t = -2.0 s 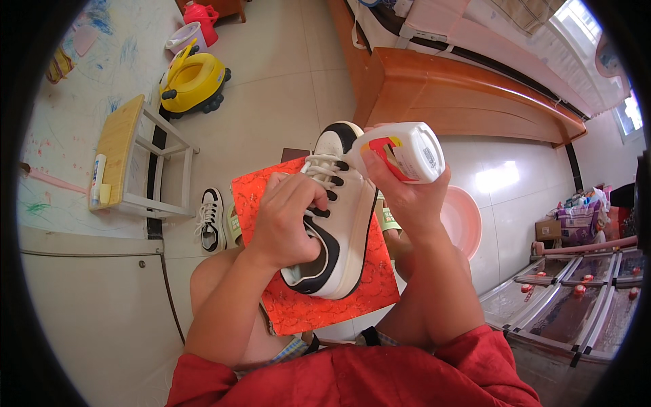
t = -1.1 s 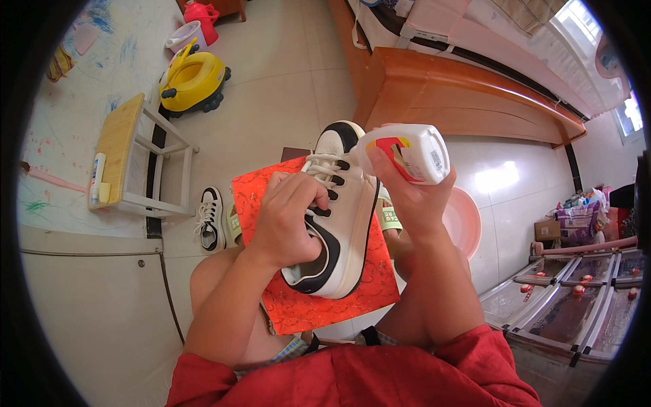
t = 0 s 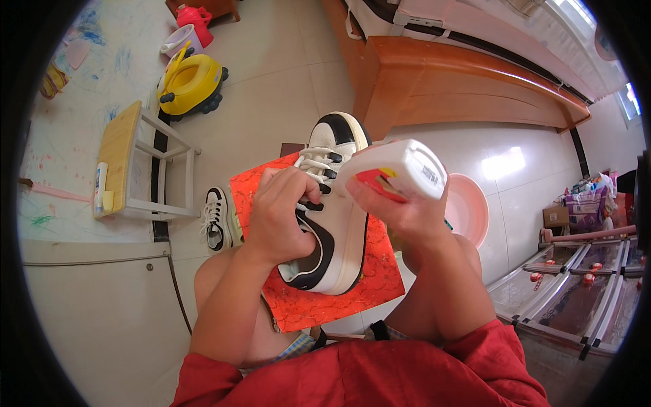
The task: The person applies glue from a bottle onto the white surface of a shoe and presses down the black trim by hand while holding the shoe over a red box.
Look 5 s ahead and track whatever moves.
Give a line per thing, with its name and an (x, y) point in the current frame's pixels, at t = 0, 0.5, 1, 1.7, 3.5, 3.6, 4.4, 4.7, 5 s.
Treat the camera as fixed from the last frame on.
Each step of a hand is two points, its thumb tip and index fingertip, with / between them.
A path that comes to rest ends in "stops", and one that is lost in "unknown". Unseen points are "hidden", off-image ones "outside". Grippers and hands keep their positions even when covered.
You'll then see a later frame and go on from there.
white bottle with red and yellow label: (395, 173) (395, 171) (393, 170) (398, 164) (403, 164) (405, 163) (388, 161) (394, 176) (396, 164)
right hand: (354, 185)/(366, 158) (352, 193)/(361, 158) (348, 194)/(359, 170) (360, 172)/(375, 141) (359, 181)/(373, 147) (361, 177)/(376, 144) (349, 171)/(364, 152) (355, 187)/(365, 162) (357, 173)/(368, 154)

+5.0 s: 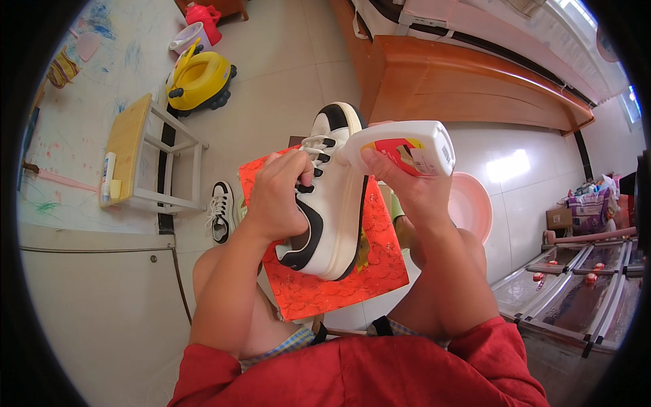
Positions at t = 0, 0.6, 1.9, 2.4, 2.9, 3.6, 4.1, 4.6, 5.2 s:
white bottle with red and yellow label: (401, 150) (400, 165) (401, 169) (401, 165) (401, 169) (398, 175) (396, 182) (394, 184) (391, 177)
right hand: (363, 157)/(374, 141) (366, 175)/(375, 146) (360, 177)/(373, 153) (361, 180)/(376, 146) (358, 178)/(373, 150) (362, 181)/(369, 155) (365, 199)/(365, 171) (362, 202)/(365, 171) (350, 197)/(361, 170)

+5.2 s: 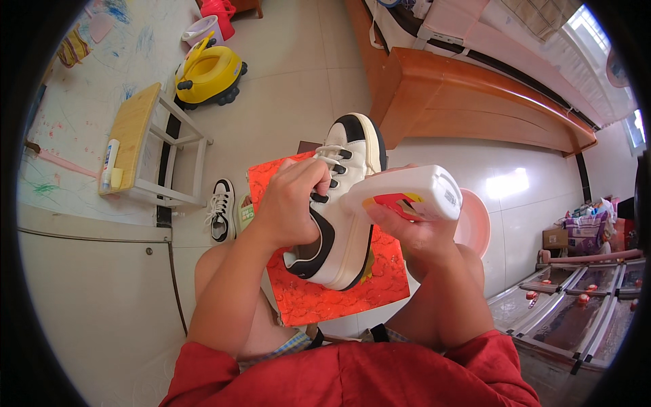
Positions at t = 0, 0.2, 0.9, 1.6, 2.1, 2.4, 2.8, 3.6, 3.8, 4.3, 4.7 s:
white bottle with red and yellow label: (407, 194) (414, 176) (412, 168) (406, 177) (411, 176) (407, 168) (407, 166) (389, 160) (402, 151) (406, 159) (411, 167)
right hand: (365, 211)/(377, 185) (377, 185)/(391, 165) (375, 183)/(391, 161) (367, 196)/(380, 167) (369, 193)/(385, 163) (369, 187)/(384, 160) (368, 182)/(383, 154) (351, 184)/(371, 149) (364, 171)/(384, 137) (363, 178)/(384, 147) (366, 186)/(384, 149)

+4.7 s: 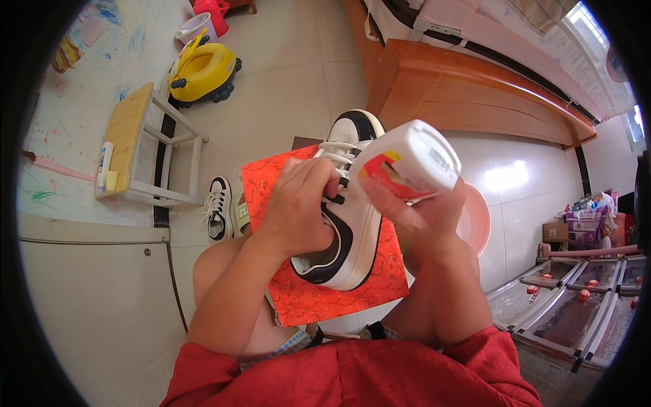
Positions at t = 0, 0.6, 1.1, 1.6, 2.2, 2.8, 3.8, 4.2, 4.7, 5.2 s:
white and black sneaker: (344, 201) (342, 203) (342, 202) (342, 203) (341, 201) (341, 202) (341, 200) (340, 184) stops
white bottle with red and yellow label: (407, 164) (397, 165) (401, 168) (407, 168) (413, 165) (410, 172) (412, 158) (422, 156) (408, 166) (408, 165)
left hand: (320, 208)/(327, 190) (321, 207)/(327, 190) (318, 208)/(325, 192) (317, 208)/(321, 192) (316, 209)/(320, 191) (315, 208)/(318, 192) (311, 203)/(311, 193) (309, 194)/(296, 193) (317, 185)/(309, 169) (310, 185)/(313, 169)
right hand: (361, 184)/(379, 145) (354, 190)/(372, 151) (357, 192)/(377, 152) (362, 189)/(385, 153) (369, 183)/(390, 152) (371, 193)/(384, 161) (377, 175)/(391, 152) (388, 169)/(398, 149) (372, 170)/(386, 150) (368, 169)/(387, 151)

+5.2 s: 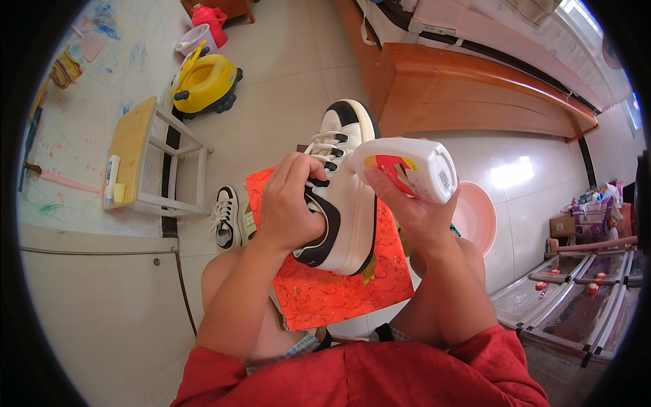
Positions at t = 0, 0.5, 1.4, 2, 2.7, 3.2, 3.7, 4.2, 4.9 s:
white bottle with red and yellow label: (406, 169) (409, 164) (398, 164) (411, 176) (408, 174) (408, 179) (405, 186) (403, 183) (405, 194)
right hand: (367, 174)/(385, 155) (372, 173)/(383, 157) (360, 174)/(375, 152) (378, 182)/(388, 161) (376, 176)/(387, 151) (375, 184)/(386, 156) (373, 195)/(381, 166) (372, 189)/(382, 156) (367, 218)/(370, 182)

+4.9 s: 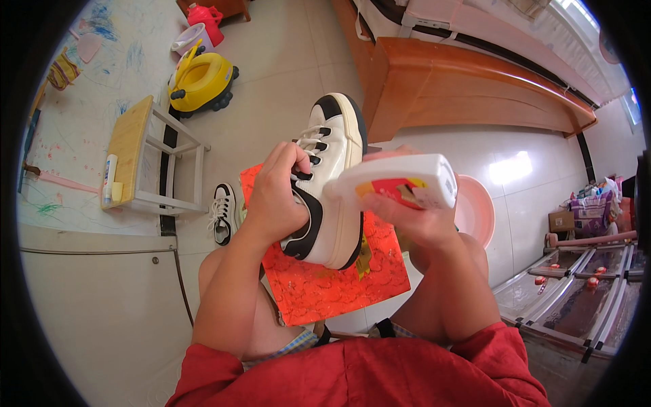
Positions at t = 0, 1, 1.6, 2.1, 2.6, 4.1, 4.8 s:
white bottle with red and yellow label: (397, 184) (393, 199) (393, 196) (392, 198) (395, 185) (369, 149) (396, 151)
left hand: (303, 188)/(298, 170) (300, 203)/(304, 171) (290, 199)/(297, 171) (291, 195)/(298, 171) (308, 196)/(304, 168) (324, 197)/(314, 166) (324, 192)/(312, 166)
right hand: (359, 210)/(361, 173) (359, 214)/(354, 181) (353, 211)/(355, 178) (357, 208)/(356, 182) (358, 201)/(362, 166) (336, 167)/(345, 136) (359, 162)/(367, 138)

